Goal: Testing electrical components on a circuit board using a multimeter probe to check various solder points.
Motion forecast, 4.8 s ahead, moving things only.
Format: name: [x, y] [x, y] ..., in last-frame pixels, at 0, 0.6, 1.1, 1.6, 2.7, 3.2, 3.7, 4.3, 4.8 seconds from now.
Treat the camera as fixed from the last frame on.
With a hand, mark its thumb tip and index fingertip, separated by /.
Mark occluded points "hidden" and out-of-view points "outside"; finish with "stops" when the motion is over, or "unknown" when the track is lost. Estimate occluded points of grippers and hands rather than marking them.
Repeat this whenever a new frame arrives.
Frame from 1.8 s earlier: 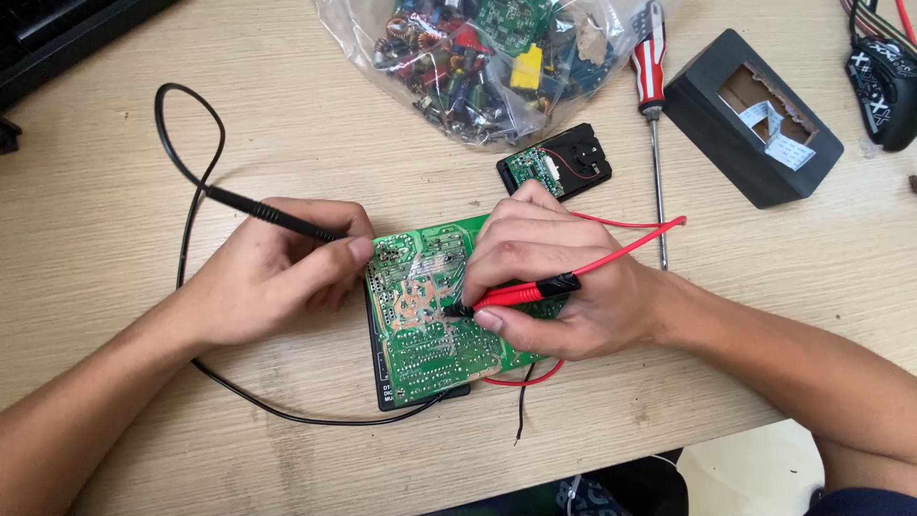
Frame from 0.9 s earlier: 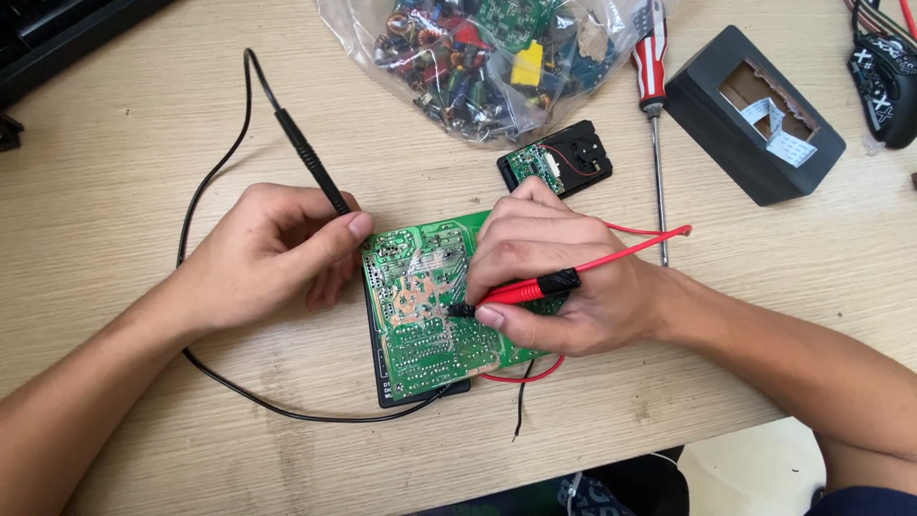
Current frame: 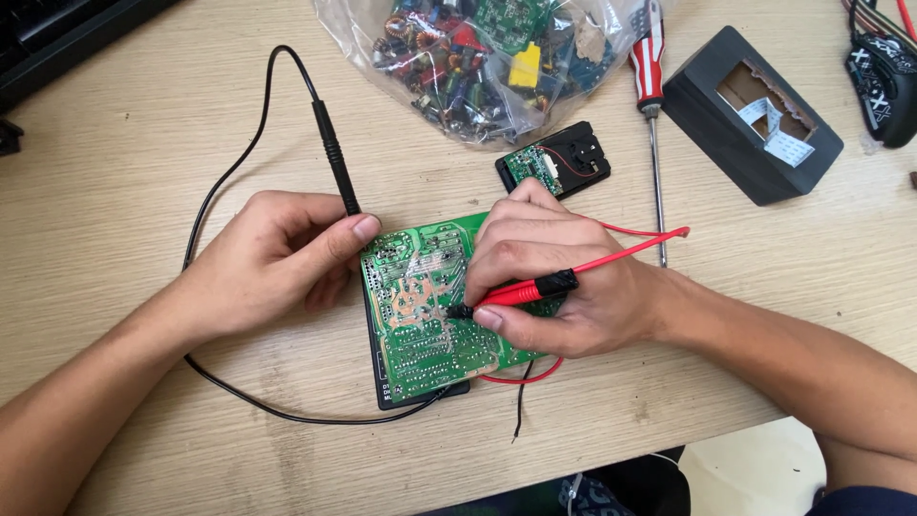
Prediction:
red multimeter probe: [513, 294] [513, 293] [513, 293] [526, 295] [559, 221] [579, 177] [575, 181] [546, 226] [536, 248]
left hand: [375, 227]/[338, 282] [375, 227]/[341, 283] [374, 227]/[341, 280] [376, 229]/[342, 282] [380, 232]/[341, 283] [384, 244]/[341, 283] stops
right hand: [473, 316]/[473, 306] [472, 314]/[476, 305] [472, 312]/[474, 306] [482, 316]/[488, 312] [516, 243]/[520, 246] [542, 197]/[547, 205] [537, 202]/[539, 211] [503, 246]/[509, 249] [492, 278]/[491, 267]

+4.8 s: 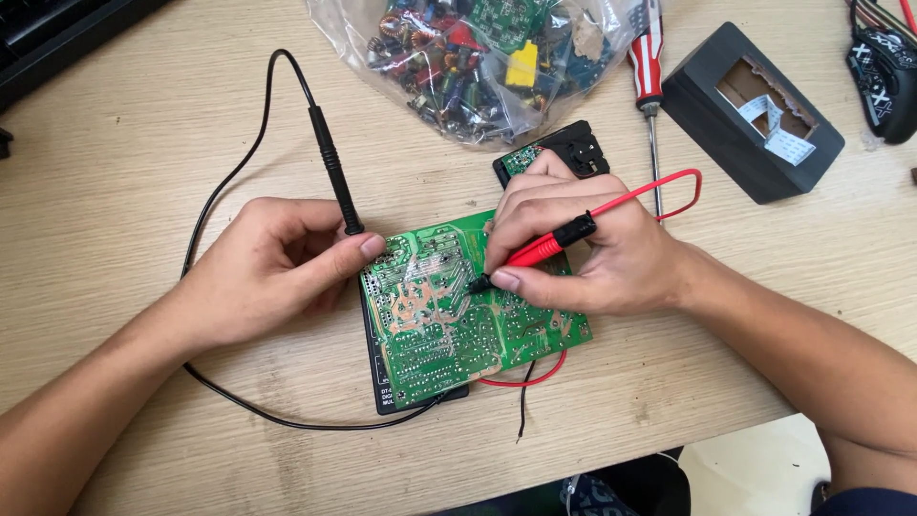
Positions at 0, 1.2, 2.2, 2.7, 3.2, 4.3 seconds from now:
black multimeter probe: [334, 171] [337, 190] [341, 185] stops
red multimeter probe: [534, 252] [515, 301] [516, 286] [512, 293] [513, 294] [500, 253]
right hand: [491, 283]/[489, 271] [489, 326]/[472, 308] [494, 309]/[468, 303] [493, 322]/[465, 307] [496, 323]/[466, 311] [484, 274]/[456, 248]

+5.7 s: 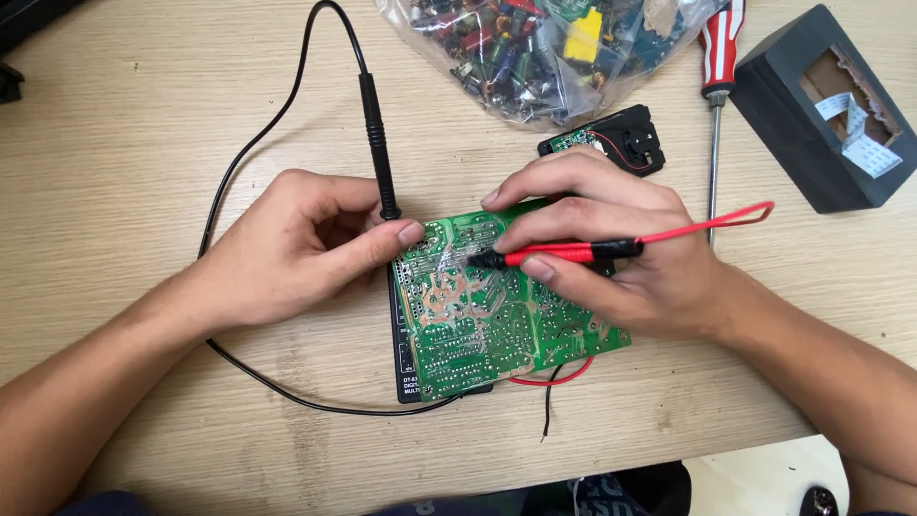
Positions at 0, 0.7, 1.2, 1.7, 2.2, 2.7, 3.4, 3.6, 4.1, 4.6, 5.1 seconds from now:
black multimeter probe: [378, 149] [377, 150] [378, 150] [375, 150] [377, 150] [375, 150] [359, 151] [347, 154] [320, 178] [366, 145] [368, 147]
red multimeter probe: [556, 254] [556, 256] [537, 264] [535, 268] [536, 265] [535, 264] [584, 242] [598, 238] [577, 241] [563, 242] [563, 242]
left hand: [418, 236]/[348, 264] [417, 238]/[350, 266] [417, 236]/[347, 263] [418, 241]/[347, 265] [417, 241]/[341, 266] [416, 240]/[343, 266] [410, 232]/[345, 265] [407, 232]/[383, 266] [405, 236]/[377, 264] [415, 227]/[345, 257] [414, 234]/[360, 263]
right hand: [528, 260]/[500, 245] [527, 259]/[502, 247] [515, 277]/[484, 252] [519, 277]/[485, 256] [514, 270]/[484, 250] [518, 272]/[487, 259] [559, 242]/[530, 247] [571, 239]/[546, 252] [548, 247]/[526, 248] [538, 250]/[512, 243] [538, 250]/[515, 245]

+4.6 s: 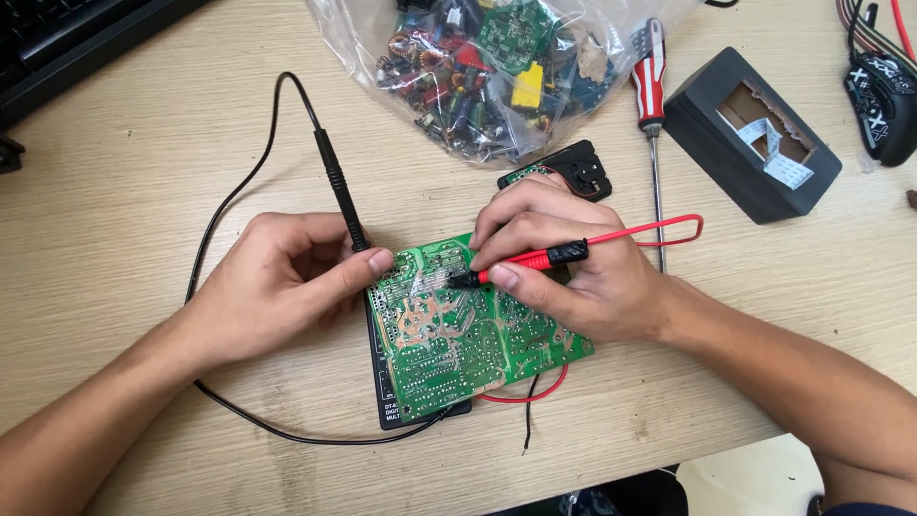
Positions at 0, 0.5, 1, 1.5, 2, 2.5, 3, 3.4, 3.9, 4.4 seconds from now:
red multimeter probe: [519, 264] [519, 264] [520, 263] [513, 263] [519, 267] [527, 270] [527, 271] [532, 271] [539, 272] [548, 268]
left hand: [389, 261]/[325, 293] [389, 267]/[340, 298] [389, 267]/[343, 299] [389, 262]/[321, 290] [384, 256]/[324, 293] [385, 256]/[328, 294] [383, 252]/[340, 296] [381, 249]/[339, 299] [377, 245]/[341, 301] [381, 256]/[335, 296]
right hand: [496, 272]/[475, 268] [496, 272]/[478, 270] [497, 272]/[478, 269] [491, 275]/[469, 263] [495, 275]/[478, 272] [502, 276]/[486, 279] [503, 278]/[486, 280] [508, 278]/[492, 281] [514, 277]/[501, 286] [519, 274]/[507, 285]

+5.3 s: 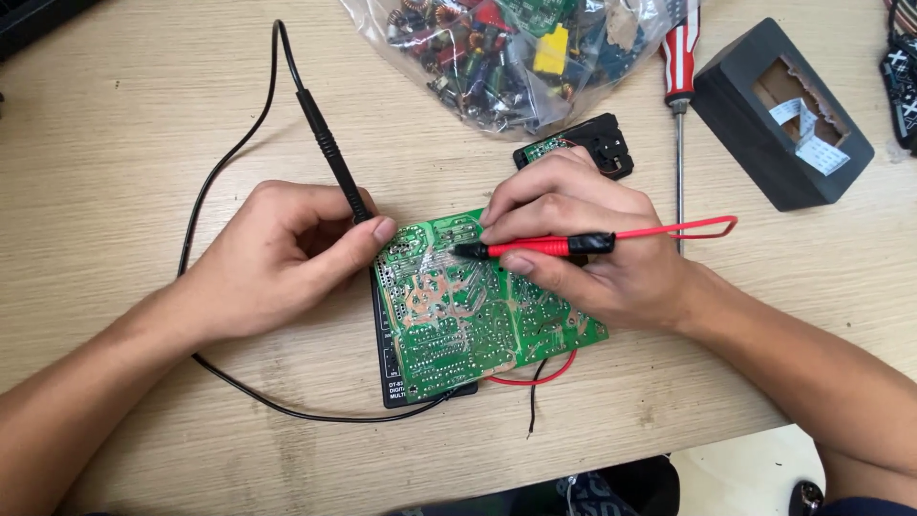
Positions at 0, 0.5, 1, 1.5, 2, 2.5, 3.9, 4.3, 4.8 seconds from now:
red multimeter probe: [534, 247] [531, 260] [533, 274] [533, 285] [552, 278] [596, 200] [610, 191] [613, 198] [602, 215]
right hand: [511, 261]/[486, 240] [507, 267]/[485, 254] [502, 280]/[484, 268] [502, 297]/[485, 287] [519, 285]/[503, 292] [563, 197]/[553, 222] [542, 201]/[563, 203] [545, 199]/[566, 212] [537, 210]/[560, 218]

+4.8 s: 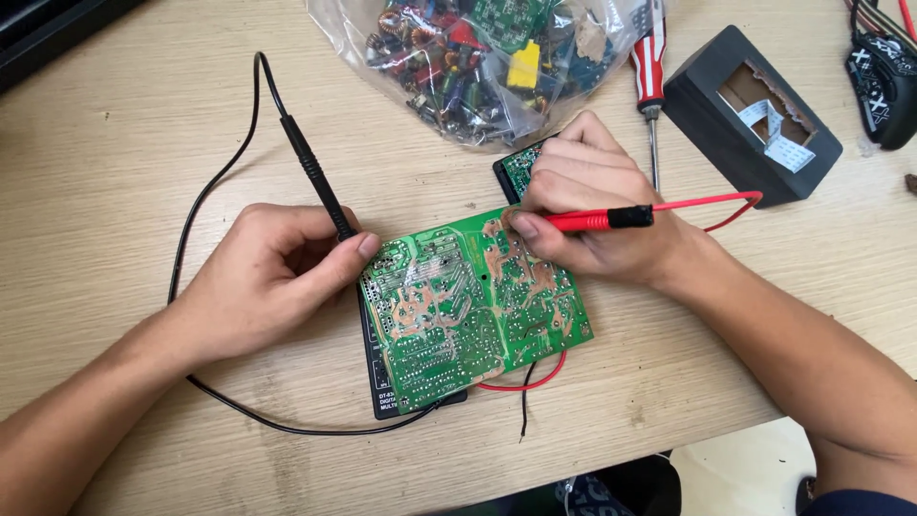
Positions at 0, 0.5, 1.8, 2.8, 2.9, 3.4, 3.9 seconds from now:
black multimeter probe: [317, 178] [314, 177] [315, 176] [322, 175] [323, 176] [322, 181] [292, 202]
red multimeter probe: [579, 221] [596, 207] [587, 206] [584, 240] [584, 245] stops
left hand: [375, 246]/[318, 287] [373, 247]/[328, 287] [376, 246]/[316, 287] [380, 253]/[319, 288] [378, 254]/[315, 287] [382, 344]/[330, 354] [388, 346]/[346, 360]
right hand: [515, 219]/[540, 225] [534, 198]/[565, 225] [523, 196]/[545, 213] [525, 212]/[555, 225] stops

